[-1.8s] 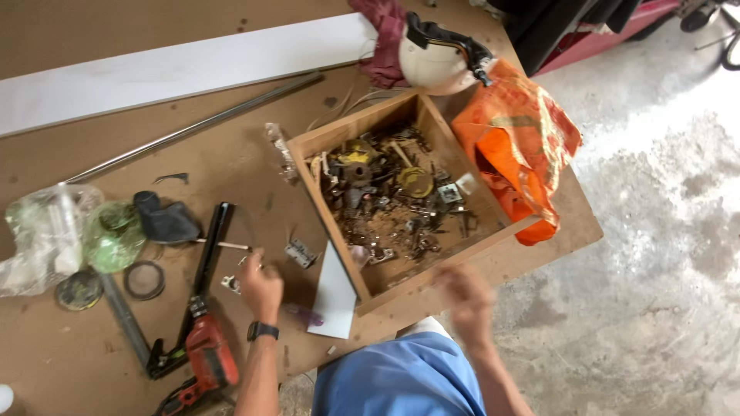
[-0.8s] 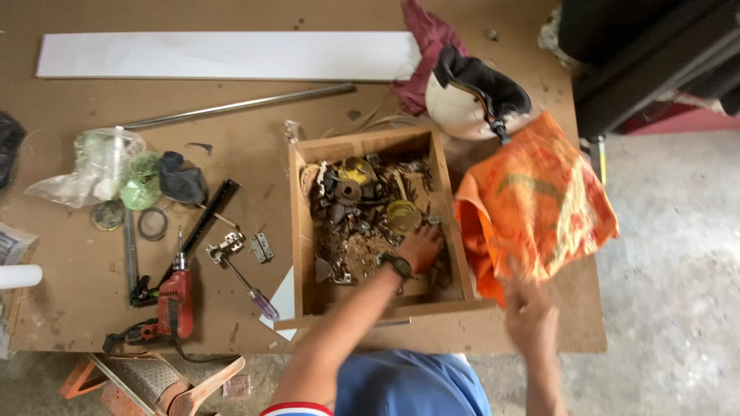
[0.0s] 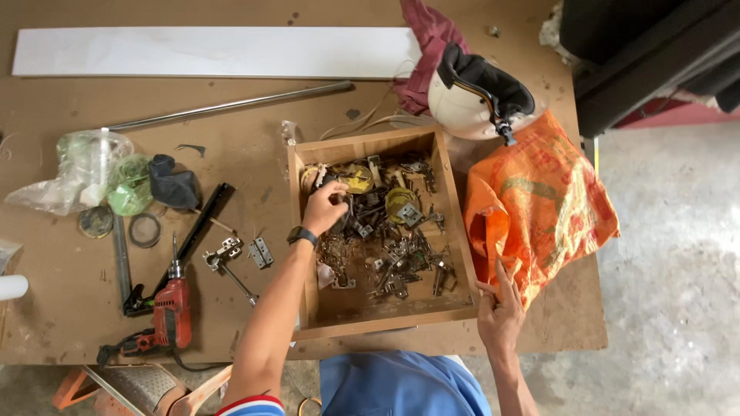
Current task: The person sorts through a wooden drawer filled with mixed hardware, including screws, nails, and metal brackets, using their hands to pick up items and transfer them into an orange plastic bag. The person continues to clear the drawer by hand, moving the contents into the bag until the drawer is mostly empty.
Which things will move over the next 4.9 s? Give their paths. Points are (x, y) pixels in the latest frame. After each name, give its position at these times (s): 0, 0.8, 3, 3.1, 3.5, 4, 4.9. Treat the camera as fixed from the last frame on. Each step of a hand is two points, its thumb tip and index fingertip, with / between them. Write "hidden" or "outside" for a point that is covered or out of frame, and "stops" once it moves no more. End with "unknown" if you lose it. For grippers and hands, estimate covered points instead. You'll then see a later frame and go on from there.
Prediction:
left hand: (345, 207)/(349, 189) (332, 202)/(334, 212) (516, 225)/(517, 226) (537, 241)/(525, 247) (324, 211)/(344, 180) (347, 216)/(339, 209) (377, 224)/(376, 221)
right hand: (491, 293)/(499, 261) (552, 291)/(543, 269) (576, 303)/(567, 287) (603, 294)/(601, 272) (520, 306)/(515, 281) (483, 300)/(480, 276) (535, 282)/(518, 265)

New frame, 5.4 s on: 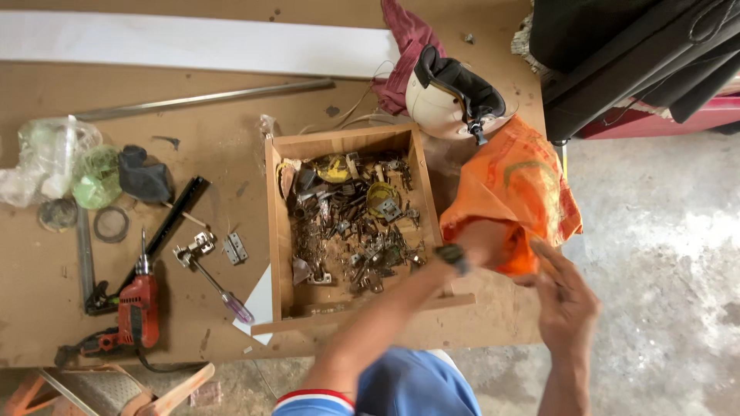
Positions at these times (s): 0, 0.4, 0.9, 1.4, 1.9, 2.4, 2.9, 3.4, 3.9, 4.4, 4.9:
orange plastic bag: (515, 196) (507, 211) stops
tan-rimmed abrasive disc: hidden hidden hidden hidden (311, 187) (288, 180) (245, 189) stops
dark metal rod: hidden hidden hidden hidden hidden hidden hidden hidden hidden (328, 187) (359, 182)
pale wooden stick: hidden hidden hidden hidden hidden hidden hidden hidden hidden (333, 156) (332, 137)
left hand: (506, 245)/(503, 252) (387, 180)/(396, 160) (360, 184)/(361, 189) (335, 191)/(334, 194) (305, 182)/(302, 167) (261, 172)/(266, 162) (225, 200)/(206, 181) (337, 199)/(336, 175) (345, 189)/(363, 179) (346, 168)/(335, 184) (350, 148)/(363, 162)
right hand: (540, 272)/(538, 244) (472, 308)/(466, 290) (477, 308)/(473, 287) (479, 305)/(475, 287) (473, 305)/(468, 286) (471, 298)/(466, 279) (488, 292)/(488, 272) (507, 309)/(508, 287) (500, 305)/(500, 285) (513, 294)/(516, 272) (487, 283)/(485, 258)

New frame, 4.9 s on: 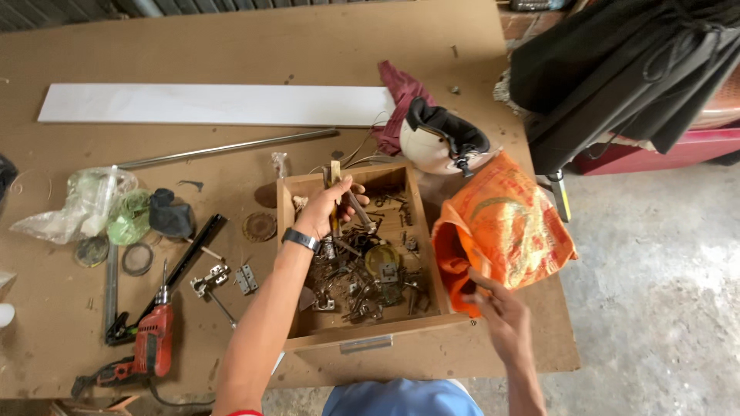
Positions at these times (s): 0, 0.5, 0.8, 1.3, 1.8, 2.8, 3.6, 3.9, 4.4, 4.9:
dark metal rod: (358, 209) (390, 236) (402, 241) (445, 246) (507, 231) (538, 269) (265, 228) (269, 250) stops
pale wooden stick: (335, 173) (388, 198) (400, 205) (411, 208) hidden hidden hidden hidden hidden hidden
left hand: (350, 180)/(362, 192) (395, 206)/(412, 217) (413, 216)/(421, 221) (428, 209)/(429, 214) (461, 274)/(457, 263) (390, 269)/(391, 239) (275, 233)/(274, 235) (272, 252)/(259, 252) (299, 233)/(301, 226) (346, 267)/(349, 265)
right hand: (479, 297)/(476, 273) (475, 285)/(474, 260) (508, 281)/(506, 253) (474, 257)/(465, 283) (528, 258)/(513, 261) (554, 300)/(546, 291) (375, 258)/(376, 228) (394, 269)/(389, 246) (362, 258)/(364, 239) (400, 254)/(396, 263)

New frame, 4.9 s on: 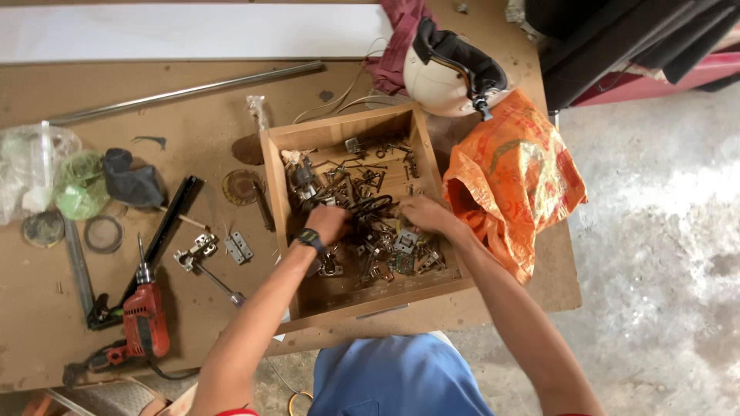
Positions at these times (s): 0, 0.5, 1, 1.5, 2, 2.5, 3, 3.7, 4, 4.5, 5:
orange plastic bag: (513, 179) (522, 178) (529, 185) (527, 181) (517, 179) (511, 184) stops
black cable loop: (370, 207) (361, 199) (453, 232) hidden hidden hidden hidden hidden hidden hidden hidden
left hand: (343, 225)/(346, 223) (333, 211)/(325, 220) (441, 238)/(426, 255) (526, 227)/(520, 227) (335, 214)/(330, 180) (335, 214)/(346, 194) (363, 250)/(378, 238) (357, 216)/(369, 199) (367, 224)/(376, 205) (418, 276)/(429, 260) (405, 217)/(404, 213)
right hand: (404, 211)/(398, 220) (499, 230)/(500, 205) (489, 270)/(507, 245) (554, 243)/(550, 252) (543, 256)/(544, 250) (525, 276)/(541, 244) (448, 282)/(457, 263) (446, 280)/(463, 251) stops

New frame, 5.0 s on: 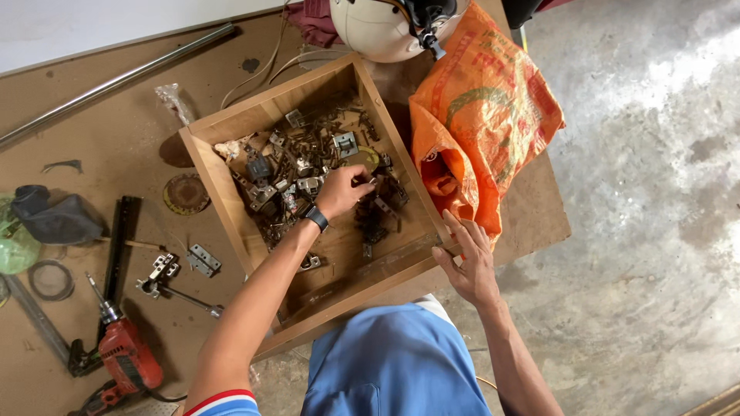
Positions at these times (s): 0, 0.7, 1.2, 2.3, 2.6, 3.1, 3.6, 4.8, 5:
wooden drawer: (319, 192) (319, 192) (319, 192) (308, 238) (310, 232) (328, 218) (318, 224) (314, 230) (314, 230)
orange plastic bag: (483, 118) (477, 115) (481, 118) (479, 130) (478, 136) (481, 130) stops
left hand: (374, 187)/(373, 181) (294, 191)/(313, 176) (280, 217)/(289, 203) (317, 349)/(303, 341) (185, 378)/(219, 361) (188, 385)/(235, 371) (168, 384)/(218, 369) (176, 340)/(196, 342) (239, 271)/(245, 269)
right hand: (433, 249)/(445, 214) (426, 237)/(441, 204) (440, 237)/(443, 215) (507, 224)/(479, 204) (430, 252)/(427, 225) (432, 240)/(418, 239) (416, 249)/(409, 253) (315, 220)/(316, 222) (331, 223)/(328, 215)

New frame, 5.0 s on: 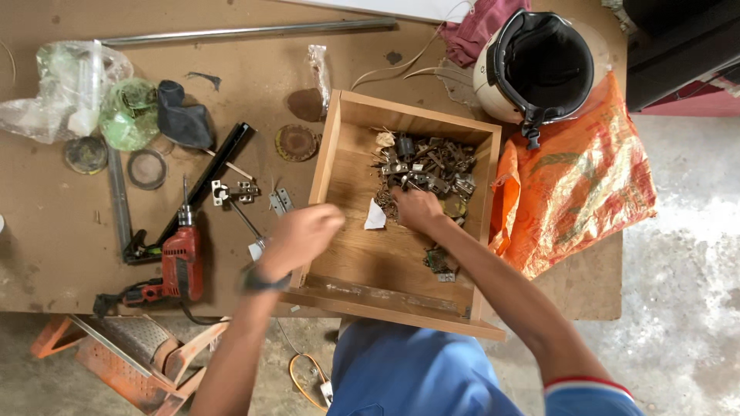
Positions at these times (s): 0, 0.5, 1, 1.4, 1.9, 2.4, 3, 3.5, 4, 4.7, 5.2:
left hand: (334, 217)/(336, 219) (366, 197)/(384, 191) (376, 199)/(372, 186) (430, 191)/(429, 180) (380, 179)/(390, 168) (429, 173)/(438, 163) (425, 185)/(425, 190) (453, 238)/(449, 253) (399, 186)/(406, 169) (440, 239)/(451, 246) (338, 218)/(343, 213)
right hand: (403, 215)/(401, 208) (473, 277)/(466, 264) (469, 235)/(456, 233) (469, 225)/(462, 240) (495, 289)/(480, 287) (489, 296)/(477, 288) (474, 261)/(457, 260) (460, 237)/(439, 246) (497, 296)/(484, 288) (450, 270)/(436, 259) (425, 208)/(414, 203)

